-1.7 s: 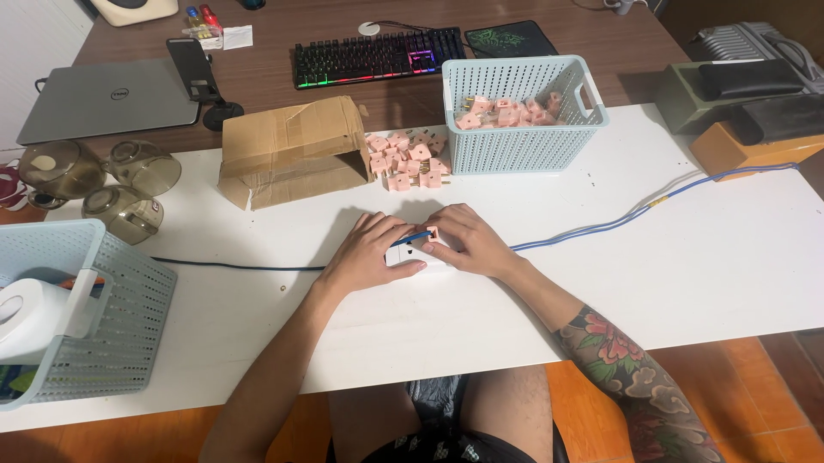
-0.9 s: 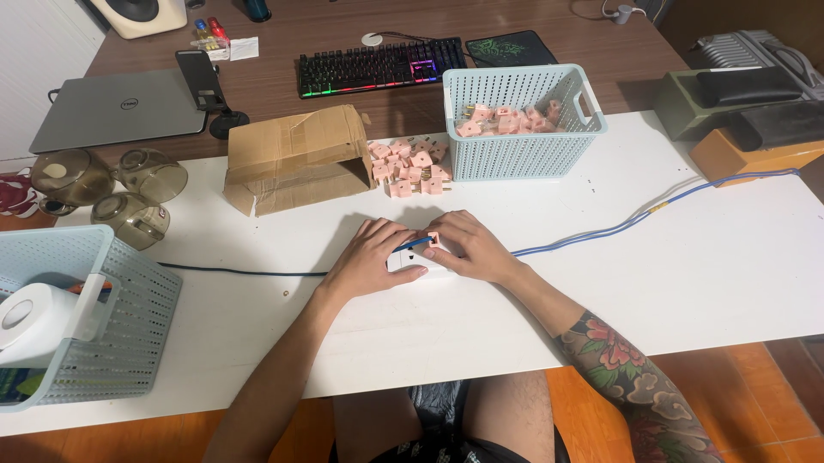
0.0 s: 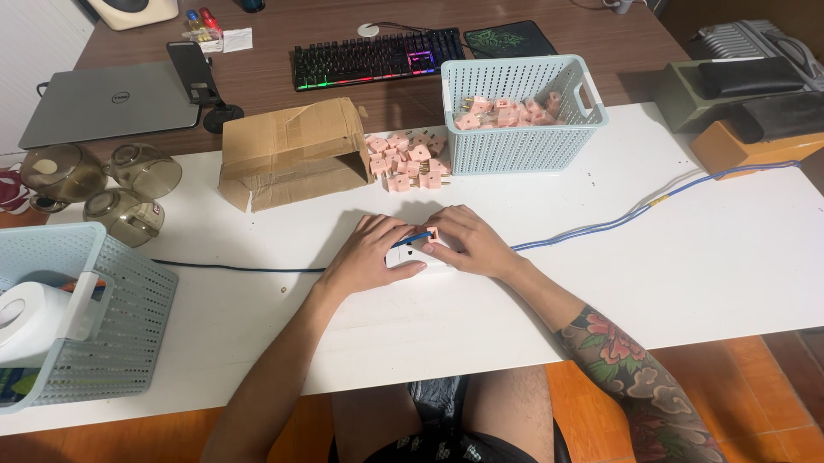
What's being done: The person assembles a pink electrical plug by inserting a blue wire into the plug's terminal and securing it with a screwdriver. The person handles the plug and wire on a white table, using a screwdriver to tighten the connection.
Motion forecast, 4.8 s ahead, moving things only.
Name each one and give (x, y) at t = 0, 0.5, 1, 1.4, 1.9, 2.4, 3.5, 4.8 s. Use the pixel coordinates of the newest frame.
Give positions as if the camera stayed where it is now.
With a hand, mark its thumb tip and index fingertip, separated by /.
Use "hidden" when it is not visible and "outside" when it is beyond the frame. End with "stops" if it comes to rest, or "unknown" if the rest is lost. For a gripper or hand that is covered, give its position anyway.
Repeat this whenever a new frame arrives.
white socket box: (415, 253) (415, 253) (415, 253) (416, 253) (415, 253) (415, 253) (415, 252) (427, 240)
pink electrical plug: (431, 234) (432, 235) (432, 235) (432, 236) (431, 236) (432, 235) (433, 234) (412, 217)
blue plug cable: (270, 269) (270, 269) (270, 269) (270, 269) (270, 269) (270, 269) (270, 269) (273, 242)
left hand: (422, 269)/(416, 233) (423, 270)/(417, 234) (421, 270)/(416, 233) (421, 270)/(416, 232) (420, 270)/(416, 233) (421, 270)/(416, 233) (426, 265)/(415, 224) (415, 262)/(388, 234)
right hand: (421, 248)/(421, 232) (421, 249)/(421, 231) (421, 248)/(422, 232) (421, 248)/(422, 232) (421, 249)/(422, 232) (420, 248)/(422, 231) (421, 244)/(419, 226) (450, 206)/(450, 194)

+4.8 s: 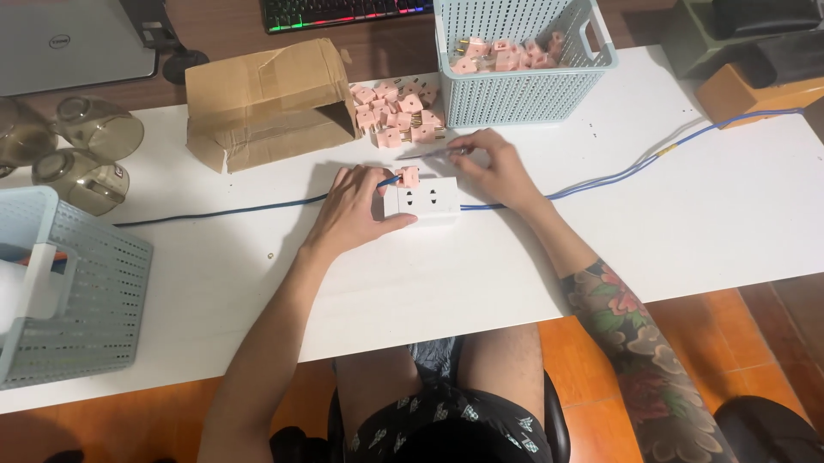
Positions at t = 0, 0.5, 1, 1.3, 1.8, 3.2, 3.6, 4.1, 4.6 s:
white socket box: (424, 201) (419, 175) (425, 169) (430, 162) stops
pink electrical plug: (408, 176) (386, 169) (417, 196) (419, 196) (419, 197) (416, 210) stops
blue plug cable: (257, 207) (250, 216) (255, 217) (257, 214) (261, 211) (261, 191) (263, 189) (258, 190) (250, 194)
clear-handled screwdriver: (440, 153) (472, 179) (471, 180) (463, 196) (461, 203) (455, 172) (438, 190) (434, 195) (413, 193)
left hand: (412, 224)/(383, 195) (362, 172)/(366, 180) (394, 195)/(404, 192) (398, 198)/(409, 196) (411, 202)/(417, 174) (426, 224)/(418, 207) (424, 224)/(418, 205) (424, 227)/(414, 205) (428, 227)/(414, 197)
right hand: (448, 164)/(447, 150) (426, 198)/(431, 170) (426, 205)/(427, 162) (420, 212)/(418, 183) (425, 209)/(424, 186) (449, 179)/(453, 149) (436, 196)/(436, 172) (437, 203)/(434, 181) (408, 192)/(401, 179)

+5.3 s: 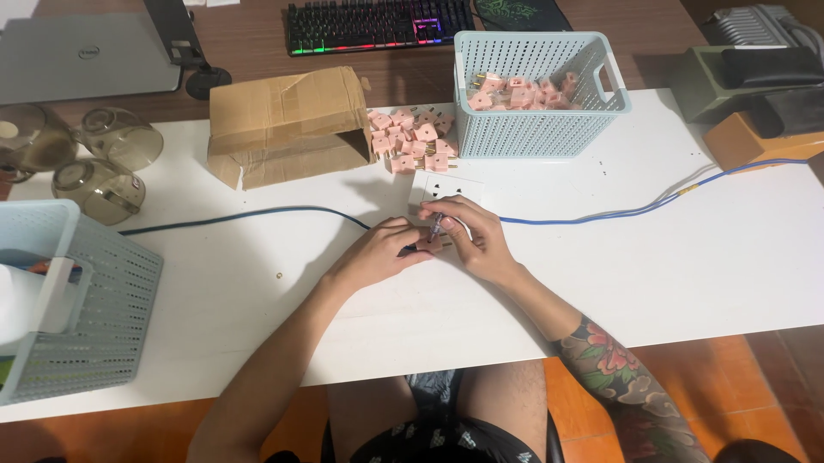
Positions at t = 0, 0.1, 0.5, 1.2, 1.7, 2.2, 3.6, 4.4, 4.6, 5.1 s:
pink electrical plug: (430, 244) (428, 245) (424, 246) (434, 242) (431, 236) (414, 239) (415, 222) (378, 198) (376, 197) (412, 234)
blue plug cable: (270, 210) (272, 211) (277, 211) (269, 211) (338, 202) (278, 206) (277, 211) (243, 211) (243, 210) (254, 224)
clear-handled screwdriver: (436, 225) (435, 222) (432, 227) (435, 221) (430, 221) (435, 214) (467, 214) (464, 240) (445, 235) (447, 238)
left hand: (434, 258)/(428, 243) (435, 257)/(431, 244) (438, 256)/(432, 238) (436, 250)/(426, 239) (431, 246)/(437, 228) (421, 253)/(415, 232) (404, 212)/(410, 205) (355, 190)/(364, 182) (353, 187)/(363, 180) (400, 221)/(411, 211)
right hand: (438, 221)/(422, 206) (436, 224)/(422, 210) (434, 226)/(421, 213) (431, 224)/(424, 207) (435, 220)/(422, 207) (428, 217)/(418, 195) (447, 207)/(445, 205) (443, 243)/(428, 241) (428, 237)/(410, 226) (417, 249)/(419, 224)

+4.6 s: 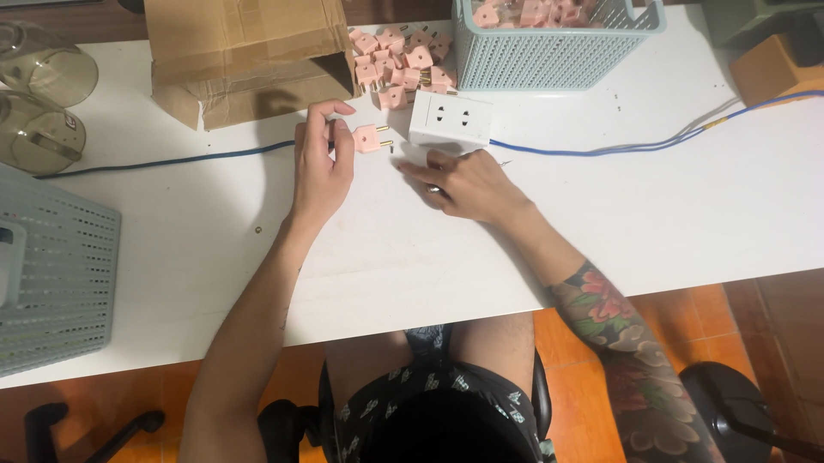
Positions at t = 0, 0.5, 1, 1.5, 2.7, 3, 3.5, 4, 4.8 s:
pink electrical plug: (368, 139) (411, 183) (420, 191) (418, 193) (423, 192) stops
blue plug cable: (200, 158) (219, 174) (227, 174) (225, 174) (241, 178) (241, 179) (239, 178) (232, 178) (232, 178)
clear-handled screwdriver: (451, 184) (452, 187) (462, 185) (474, 175) (450, 155) (449, 157) (450, 157) (447, 160) (442, 165)
pink plug cover: hidden hidden (424, 190) (434, 173) hidden hidden hidden hidden hidden
left hand: (340, 125)/(352, 117) (398, 167)/(410, 155) (417, 204)/(421, 169) (424, 205)/(427, 172) (427, 204)/(421, 187) stops
right hand: (430, 186)/(409, 173) (417, 201)/(419, 170) (431, 202)/(432, 185) (450, 179)/(443, 153) (447, 156)/(442, 132) (446, 159)/(441, 134) (441, 163)/(444, 137) (438, 171)/(445, 140) (433, 171)/(432, 146)

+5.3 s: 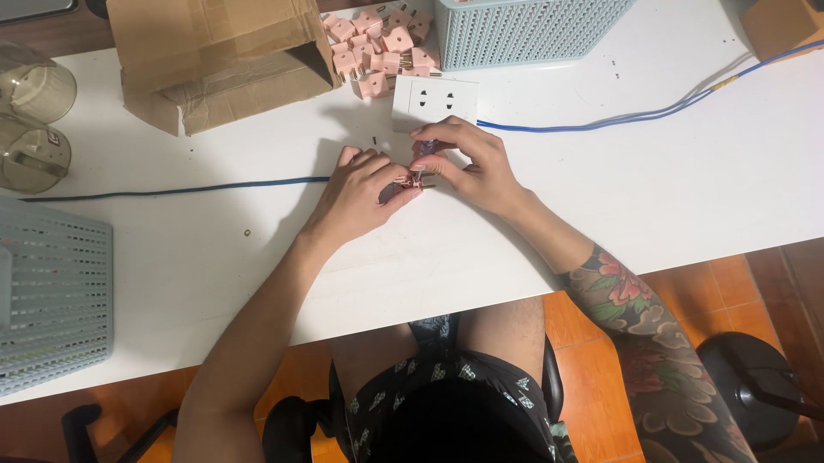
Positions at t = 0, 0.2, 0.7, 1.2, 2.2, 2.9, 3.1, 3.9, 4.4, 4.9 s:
clear-handled screwdriver: (422, 153) (426, 154) (426, 155) (425, 152) (427, 151) (444, 128) (442, 130) (426, 140) (426, 144) (424, 148)
left hand: (418, 194)/(407, 180) (418, 194)/(406, 181) (419, 192)/(405, 179) (418, 193)/(406, 181) (416, 191)/(399, 185) (363, 165)/(365, 147) (362, 166)/(366, 146) (408, 197)/(410, 186) (411, 197)/(417, 191) (411, 197)/(417, 191)
right hand: (414, 165)/(412, 135) (419, 160)/(408, 133) (422, 158)/(409, 129) (423, 157)/(411, 129) (423, 157)/(412, 120) (451, 126)/(447, 86) (450, 128)/(448, 88) (422, 149)/(420, 110) (420, 153)/(421, 115) (416, 157)/(417, 121)

